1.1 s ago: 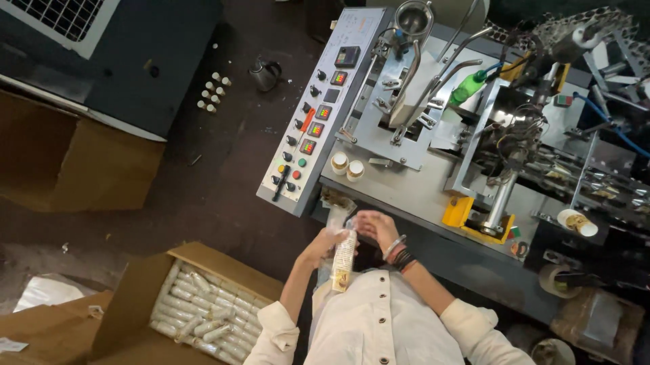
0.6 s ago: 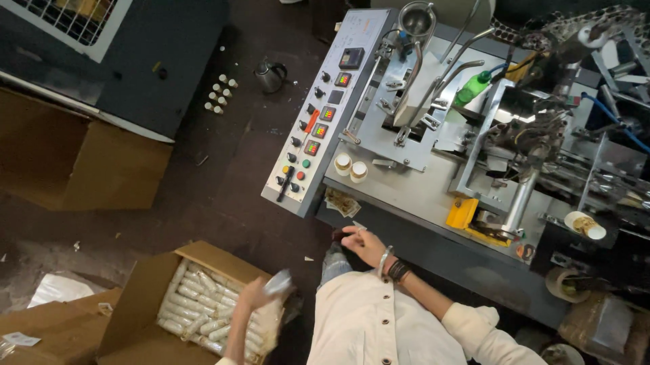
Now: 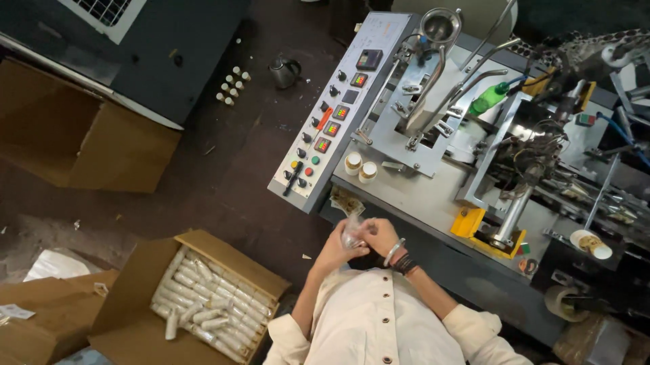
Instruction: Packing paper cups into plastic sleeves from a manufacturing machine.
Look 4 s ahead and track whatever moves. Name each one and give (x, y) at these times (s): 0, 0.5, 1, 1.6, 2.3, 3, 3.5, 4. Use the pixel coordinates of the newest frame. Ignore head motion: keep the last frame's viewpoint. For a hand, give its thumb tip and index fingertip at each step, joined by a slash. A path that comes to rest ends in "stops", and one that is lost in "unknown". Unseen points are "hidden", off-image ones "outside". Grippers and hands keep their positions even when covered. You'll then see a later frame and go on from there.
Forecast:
clear plastic sleeves: (352, 232) (367, 227) (358, 239) (356, 230) (366, 217) (368, 222) (353, 218) (337, 233)
stack of paper cups: (368, 171) (368, 171) (368, 171) (368, 171) (368, 171) (366, 238) (360, 258) (339, 271)
left hand: (365, 249)/(354, 222) (359, 225)/(363, 233) (355, 216)/(363, 223) (363, 226)/(362, 231) (369, 199)/(371, 200) (382, 222)/(386, 221) (362, 231)/(362, 233) (346, 242)/(356, 246)
right hand: (355, 233)/(358, 234) (381, 218)/(378, 221) (379, 214)/(369, 213) (379, 220)/(375, 227) (387, 191)/(384, 190) (393, 213)/(382, 225) (389, 214)/(380, 216) (354, 238)/(346, 236)

